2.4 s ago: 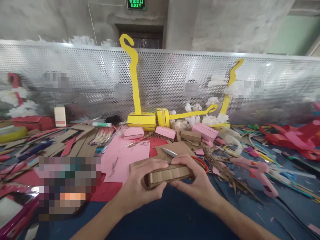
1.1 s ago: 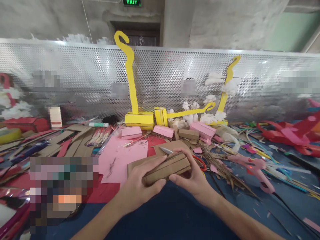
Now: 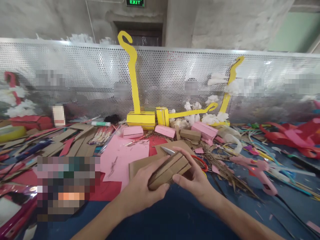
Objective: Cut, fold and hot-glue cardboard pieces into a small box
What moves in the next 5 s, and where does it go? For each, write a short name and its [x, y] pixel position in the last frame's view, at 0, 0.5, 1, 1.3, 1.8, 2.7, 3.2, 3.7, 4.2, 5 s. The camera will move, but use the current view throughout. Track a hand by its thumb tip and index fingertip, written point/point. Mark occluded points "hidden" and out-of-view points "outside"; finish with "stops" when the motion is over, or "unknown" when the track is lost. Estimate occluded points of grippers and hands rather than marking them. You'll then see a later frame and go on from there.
folded brown cardboard box: [169, 172] [169, 173] [167, 173] [167, 175] [168, 179] [165, 176] [162, 176] [157, 176] [158, 169] [148, 157]
left hand: [166, 187]/[170, 158] [170, 188]/[170, 157] [168, 186]/[169, 158] [167, 186]/[165, 160] [166, 189]/[167, 166] [165, 182]/[169, 168] [161, 178]/[170, 168] [151, 187]/[161, 170] [153, 172]/[153, 162] [145, 150]/[138, 143]
right hand: [176, 176]/[175, 150] [174, 180]/[174, 151] [175, 175]/[173, 154] [175, 175]/[172, 157] [175, 184]/[171, 162] [175, 176]/[172, 165] [172, 178]/[163, 163] [171, 181]/[163, 171] [178, 165]/[178, 168] [259, 178]/[263, 181]

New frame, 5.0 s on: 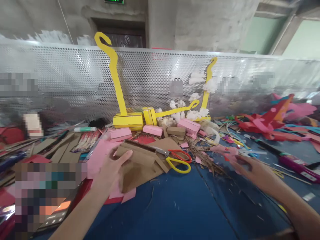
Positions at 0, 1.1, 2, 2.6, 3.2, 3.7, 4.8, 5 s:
folded brown cardboard box: [136, 157] [137, 162] [132, 179] stops
pink hot glue gun: [229, 153] [217, 131] [175, 151] [173, 154] stops
left hand: [132, 151]/[126, 145] [132, 150]/[132, 147] [137, 154]/[141, 157] [139, 155]/[142, 156] [139, 155]/[142, 156] [139, 155]/[143, 156] stops
right hand: [233, 162]/[237, 164] [210, 139]/[215, 149] [172, 159]/[184, 170] [169, 162]/[182, 170] [171, 161]/[184, 169] [171, 161]/[188, 168] [168, 163]/[170, 167] [169, 163]/[171, 168]

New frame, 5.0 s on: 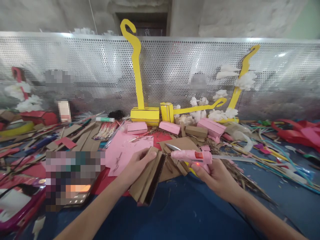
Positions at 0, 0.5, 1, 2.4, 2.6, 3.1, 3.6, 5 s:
pink hot glue gun: [195, 157] [196, 156] [196, 156] [198, 158] [195, 158] [195, 159] [195, 159] [193, 163]
right hand: [191, 166]/[191, 171] [192, 163]/[192, 169] [191, 163]/[200, 177] [193, 167]/[188, 166] [190, 167]/[182, 164] [190, 167]/[185, 166] [191, 166]/[183, 166] [190, 170]/[177, 162]

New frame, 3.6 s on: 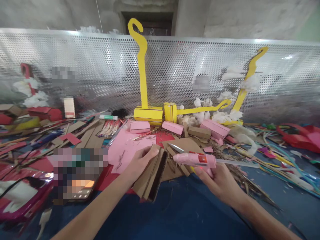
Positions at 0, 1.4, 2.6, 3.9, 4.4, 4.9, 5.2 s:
pink hot glue gun: [199, 160] [197, 164] [195, 168] [195, 166] [194, 165] [192, 169] [196, 163]
right hand: [195, 167]/[186, 167] [193, 171]/[181, 162] [190, 179]/[178, 168] [192, 176]/[180, 166] [192, 174]/[183, 170] [191, 179]/[200, 190] [193, 172]/[182, 162]

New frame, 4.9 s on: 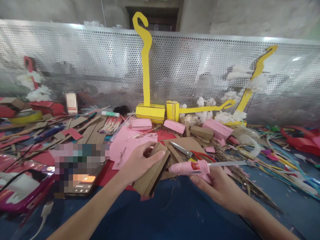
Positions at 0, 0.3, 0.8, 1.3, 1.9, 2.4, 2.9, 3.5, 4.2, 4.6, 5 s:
folded brown cardboard box: [153, 171] [151, 169] [150, 167] [150, 167] [150, 166] [150, 165] [150, 165] [150, 164] [149, 162] stops
pink hot glue gun: [194, 168] [198, 162] [201, 164] [200, 167] [199, 169] [197, 172] [197, 168] [196, 173] [196, 176] [196, 180] [195, 176]
left hand: [163, 152]/[164, 149] [161, 147]/[161, 146] [159, 142]/[160, 144] [158, 142]/[160, 145] [156, 141]/[158, 144] [156, 140]/[157, 143] [156, 141]/[157, 143] [155, 140]/[157, 143] [153, 138]/[156, 144] stops
right hand: [192, 178]/[201, 189] [195, 172]/[184, 161] [196, 172]/[185, 163] [195, 175]/[183, 166] [193, 180]/[181, 165] [192, 181]/[185, 176] [191, 180]/[180, 164] [191, 184]/[179, 169] [191, 188]/[185, 184] [191, 191]/[194, 197] [191, 188]/[187, 189]

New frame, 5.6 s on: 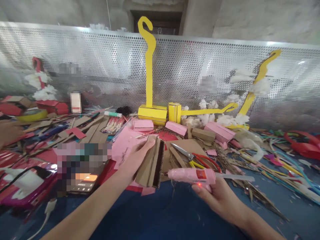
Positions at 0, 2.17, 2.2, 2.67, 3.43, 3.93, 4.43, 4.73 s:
folded brown cardboard box: [151, 163] hidden hidden [152, 168] [152, 169] [151, 165] [150, 163] [152, 156]
pink hot glue gun: [197, 176] [199, 171] [199, 170] [204, 164] [207, 156] [287, 165] [287, 174] [287, 180]
right hand: [192, 187]/[185, 182] [193, 180]/[184, 173] [193, 179]/[185, 173] [198, 174]/[200, 185] [201, 162]/[213, 183] [283, 170]/[283, 187] unknown

